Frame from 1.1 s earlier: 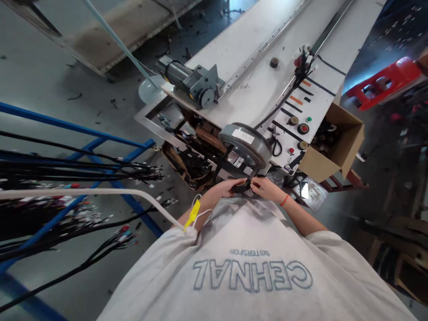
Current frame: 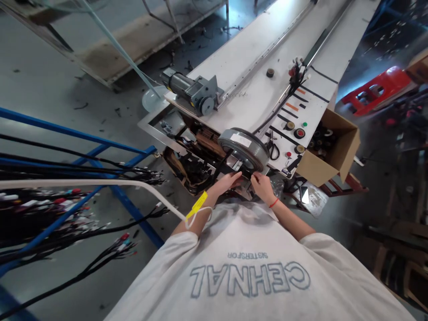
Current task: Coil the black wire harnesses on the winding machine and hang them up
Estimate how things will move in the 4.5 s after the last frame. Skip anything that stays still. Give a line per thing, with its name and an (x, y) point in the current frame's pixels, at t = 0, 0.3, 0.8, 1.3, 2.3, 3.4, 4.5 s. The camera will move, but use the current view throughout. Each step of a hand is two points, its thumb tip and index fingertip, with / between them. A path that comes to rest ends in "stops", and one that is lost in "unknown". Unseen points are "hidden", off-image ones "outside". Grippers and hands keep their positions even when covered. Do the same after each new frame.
left hand: (240, 171)/(241, 175) (235, 164)/(239, 173) (236, 163)/(238, 173) (231, 169)/(229, 170) (243, 170)/(241, 171) (235, 163)/(236, 174) (230, 164)/(231, 167)
right hand: (250, 175)/(252, 182) (236, 171)/(232, 168) (248, 184)/(243, 185) (242, 184)/(235, 169) (250, 183)/(247, 176) (253, 179)/(245, 179) (240, 179)/(233, 164)

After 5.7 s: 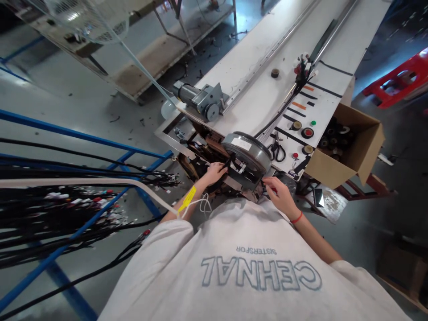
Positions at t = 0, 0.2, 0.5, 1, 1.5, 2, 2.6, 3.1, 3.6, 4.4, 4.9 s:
black wire harness: (263, 130) (263, 129) (263, 137) (265, 140) (264, 138) (265, 138) (232, 158) (240, 170) (235, 178) (233, 178) (236, 175)
left hand: (224, 165)/(223, 169) (225, 165)/(227, 169) (237, 174)/(235, 181) (237, 176)/(234, 185) (232, 183)/(232, 189) (235, 189)/(231, 194) (224, 162)/(228, 167) (238, 175)/(238, 178) (228, 196)/(227, 200) (227, 192)/(227, 196) (236, 180)/(235, 184)
right hand: (267, 187)/(261, 184) (268, 185)/(262, 183) (303, 142)/(298, 139) (312, 130)/(311, 127) (305, 131)/(310, 125) (305, 131)/(310, 125) (236, 165)/(232, 162) (229, 161)/(232, 167) (298, 152)/(306, 157) (298, 153)/(307, 160) (299, 152)/(308, 160)

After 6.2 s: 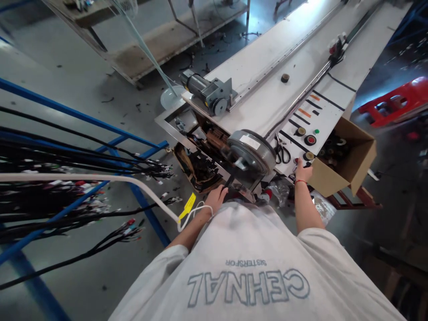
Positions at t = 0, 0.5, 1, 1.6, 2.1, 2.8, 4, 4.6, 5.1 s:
black wire harness: (230, 180) (233, 176) (231, 181) (227, 179) (232, 176) (237, 171) (232, 175) (234, 173) (233, 166)
left hand: (227, 188)/(227, 193) (238, 177)/(234, 180) (217, 195)/(215, 199) (211, 197)/(211, 201) (223, 187)/(223, 192) (234, 175)/(235, 181) (229, 186)/(225, 186) (234, 168)/(237, 180) (235, 164)/(235, 170)
right hand: (299, 159)/(306, 165) (299, 158)/(306, 166) (297, 158)/(306, 166) (297, 159)/(306, 165) (297, 159)/(306, 165) (298, 159)/(306, 165) (298, 159)/(305, 165) (292, 142)/(299, 137) unknown

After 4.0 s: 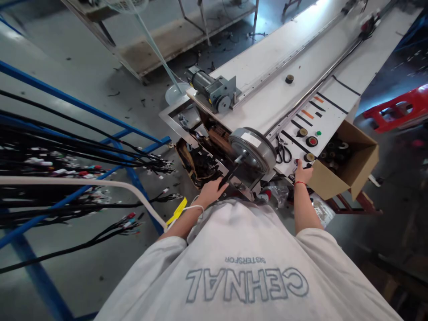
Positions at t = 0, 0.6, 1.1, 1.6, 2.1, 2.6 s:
black wire harness: (232, 172) (235, 171) (234, 164) (240, 165) (224, 155) (227, 147)
black scissors: (282, 150) (282, 150) (279, 151) (275, 152) (239, 174) (283, 154)
left hand: (228, 183)/(225, 183) (235, 166)/(237, 177) (236, 162)/(236, 168) (242, 168)/(233, 167) (227, 155)/(223, 155) (225, 154)/(230, 146)
right hand: (299, 160)/(306, 167) (293, 142)/(301, 138) unknown

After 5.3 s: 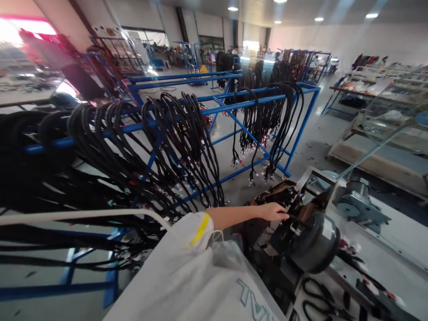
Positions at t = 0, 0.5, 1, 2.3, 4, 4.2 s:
black wire harness: (296, 220) (280, 191) (187, 121) hidden hidden hidden
black wire harness: hidden hidden hidden (223, 132) (281, 209) (295, 218)
left hand: (287, 216)/(282, 219) (276, 186)/(268, 195) (182, 85)/(167, 74) (206, 96)/(221, 108) (286, 210)/(277, 210) (299, 217)/(291, 218)

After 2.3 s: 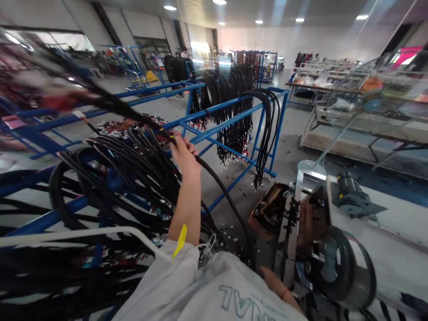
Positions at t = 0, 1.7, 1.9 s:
black wire harness: (209, 169) (295, 232) (311, 236)
left hand: (172, 130)/(197, 139) (301, 233)/(291, 235) (317, 237)/(308, 239)

